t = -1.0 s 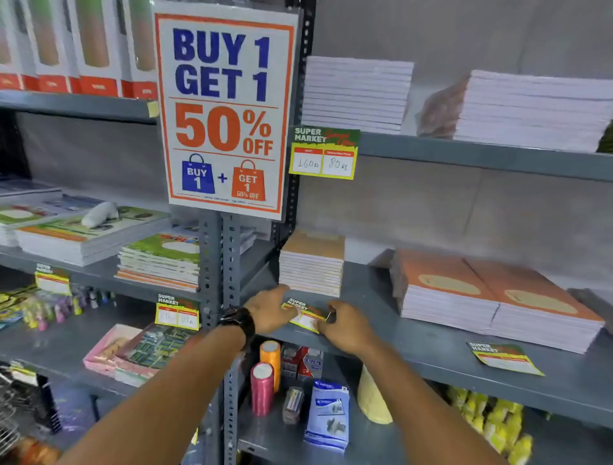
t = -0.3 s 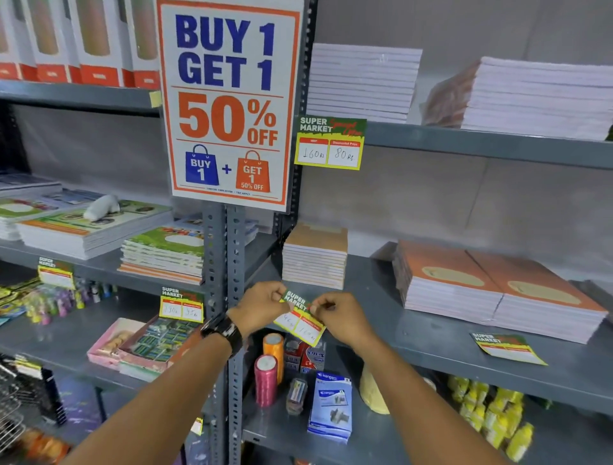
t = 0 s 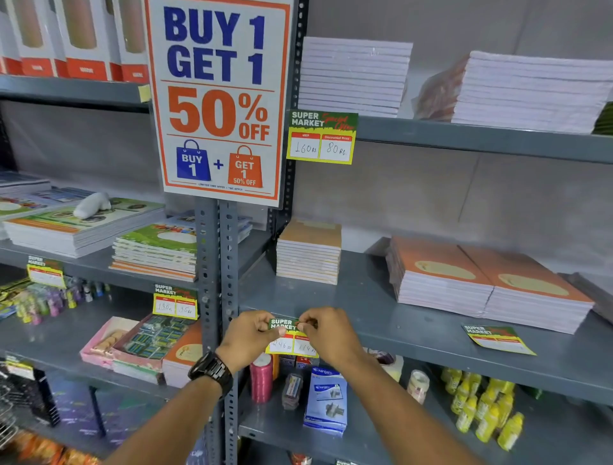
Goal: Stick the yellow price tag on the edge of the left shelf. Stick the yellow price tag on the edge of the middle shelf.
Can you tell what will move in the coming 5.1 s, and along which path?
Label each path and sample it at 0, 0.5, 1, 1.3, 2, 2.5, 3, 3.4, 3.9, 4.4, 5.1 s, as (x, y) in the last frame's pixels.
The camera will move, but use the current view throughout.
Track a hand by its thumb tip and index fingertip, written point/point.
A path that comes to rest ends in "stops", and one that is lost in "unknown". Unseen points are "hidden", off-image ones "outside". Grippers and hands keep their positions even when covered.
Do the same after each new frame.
yellow price tag: (498, 339) (498, 339) (498, 339) (498, 339) (498, 339) (498, 339) (498, 339) (501, 337) (547, 372) (527, 390) (520, 382)
left hand: (286, 331)/(278, 333) (284, 327)/(278, 328) (285, 323)/(270, 322) (279, 329)/(273, 303) (276, 317)/(275, 315) (339, 312)/(329, 294) (482, 325)/(462, 306) (491, 339)/(482, 310) (543, 358)/(545, 353) (517, 385)/(516, 377) (509, 376)/(501, 361)
right hand: (301, 322)/(298, 324) (299, 319)/(301, 323) (302, 318)/(306, 320) (294, 325)/(301, 314) (307, 322)/(303, 310) (391, 301)/(392, 284) (515, 334)/(509, 314) (515, 344)/(502, 320) (548, 362)/(548, 362) (538, 387)/(538, 383) (536, 382)/(539, 381)

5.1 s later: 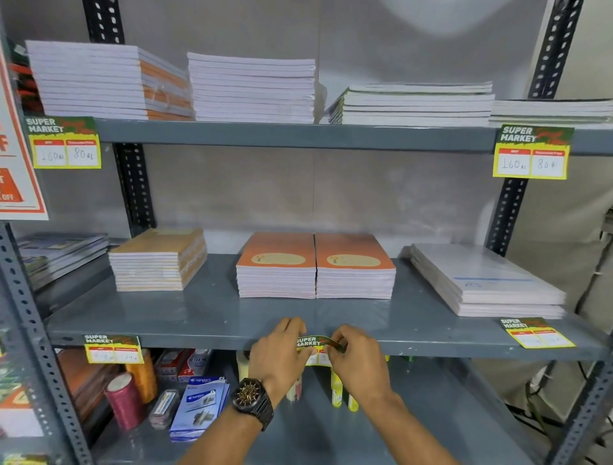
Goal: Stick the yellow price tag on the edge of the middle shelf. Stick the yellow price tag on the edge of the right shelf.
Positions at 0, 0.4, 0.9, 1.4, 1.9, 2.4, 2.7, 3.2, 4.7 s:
yellow price tag: (317, 351) (310, 351) (317, 354) (317, 353) (345, 356) stops
yellow price tag: (535, 333) (535, 333) (535, 333) (535, 333) (535, 333) (541, 333) (537, 335) (566, 360) (546, 363)
left hand: (313, 348)/(302, 336) (291, 355)/(294, 339) (293, 348)/(296, 332) (290, 358)/(294, 330) (344, 327)/(347, 305) (532, 335)/(499, 319) (528, 326)/(508, 310) (549, 345)/(549, 343) (530, 344)/(515, 339)
right hand: (333, 348)/(333, 346) (309, 351)/(322, 339) (336, 346)/(328, 330) (331, 346)/(329, 330) (459, 325)/(458, 314) (554, 335)/(553, 322) (548, 339)/(545, 312) (569, 351)/(564, 347) (540, 354)/(546, 343)

